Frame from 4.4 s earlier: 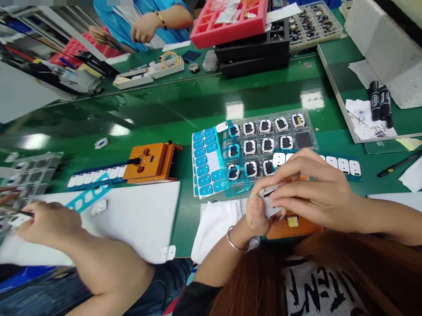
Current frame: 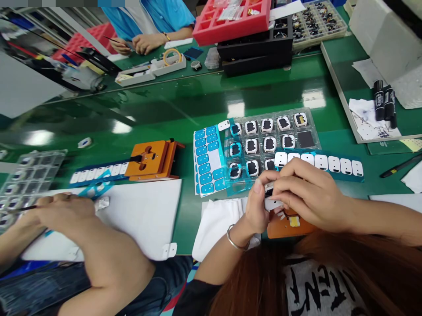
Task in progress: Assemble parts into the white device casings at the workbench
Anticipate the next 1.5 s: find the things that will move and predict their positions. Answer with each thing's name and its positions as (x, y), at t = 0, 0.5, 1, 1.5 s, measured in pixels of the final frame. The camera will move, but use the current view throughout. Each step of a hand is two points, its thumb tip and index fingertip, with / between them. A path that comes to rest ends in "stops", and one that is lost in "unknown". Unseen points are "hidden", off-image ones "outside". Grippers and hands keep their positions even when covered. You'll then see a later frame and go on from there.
white device casing: (273, 196) (271, 196) (265, 195) (258, 192)
small black plate with holes: hidden (270, 195) (266, 198) (295, 201)
left hand: (257, 181)/(280, 187) (256, 181)/(282, 186) (248, 178)/(278, 184) (240, 174)/(272, 184)
right hand: (280, 187)/(276, 198) (283, 193)/(275, 205) (289, 213)/(275, 213) (315, 198)/(304, 210)

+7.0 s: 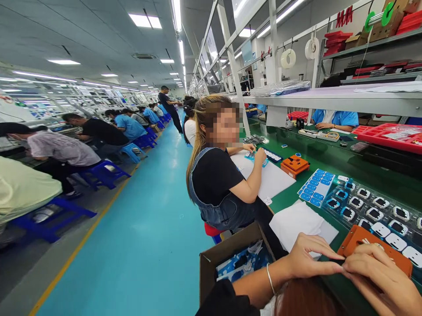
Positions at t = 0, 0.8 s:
small black plate with holes: (340, 262) (339, 252)
left hand: (345, 277)/(345, 262) (346, 269)/(345, 245)
right hand: (350, 277)/(338, 265) (368, 245)/(363, 241)

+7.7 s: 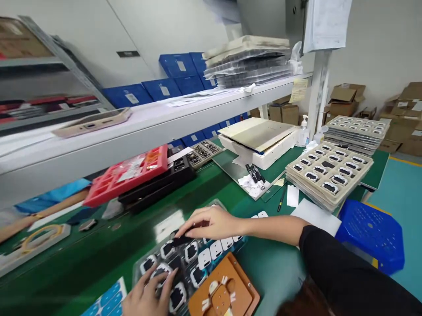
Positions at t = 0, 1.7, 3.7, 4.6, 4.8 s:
small black plate with holes: (183, 240) hidden (245, 210) stops
white device casing: (198, 276) (198, 276) (194, 279) (213, 278) (217, 281)
left hand: (170, 275)/(167, 276) outside (191, 288)/(187, 279) (201, 301)/(194, 288) (206, 307)/(198, 292)
right hand: (183, 233)/(176, 237) (134, 282)/(139, 272) unknown

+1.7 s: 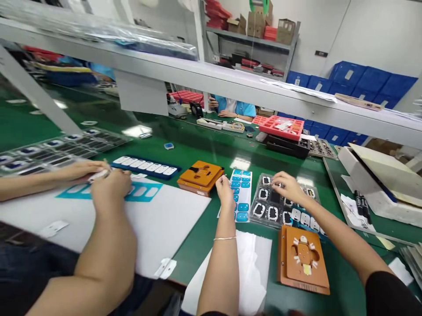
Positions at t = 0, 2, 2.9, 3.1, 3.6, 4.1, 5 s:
white device casing: (288, 218) (285, 218) (295, 232) (297, 237) (296, 241) (297, 240) (308, 249)
left hand: (223, 177)/(225, 178) (308, 225)/(298, 216) (310, 238)/(304, 227) (312, 246)/(306, 231) (313, 255)/(306, 236) (312, 257)/(307, 235) (314, 269)/(309, 238)

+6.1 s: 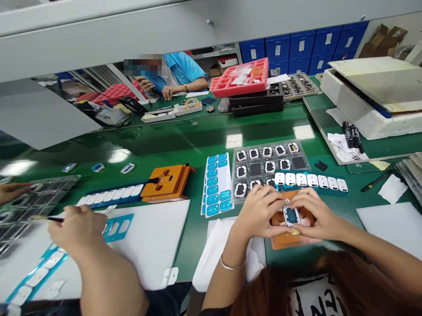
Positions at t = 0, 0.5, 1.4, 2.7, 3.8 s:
small black plate with holes: (320, 166) (320, 166) (320, 166) (319, 163) (294, 173)
white device casing: (291, 215) (290, 214) (303, 210) (266, 210) (240, 189)
dark teal insert: (291, 215) (290, 215) (303, 210) (266, 210) hidden
left hand: (296, 229)/(288, 205) (296, 227)/(288, 209) (303, 219)/(303, 199) (250, 209)/(264, 191) (236, 177)/(240, 176)
right hand: (293, 223)/(290, 210) (296, 224)/(290, 213) (314, 221)/(300, 201) (318, 166)/(320, 157) (296, 175)/(297, 171)

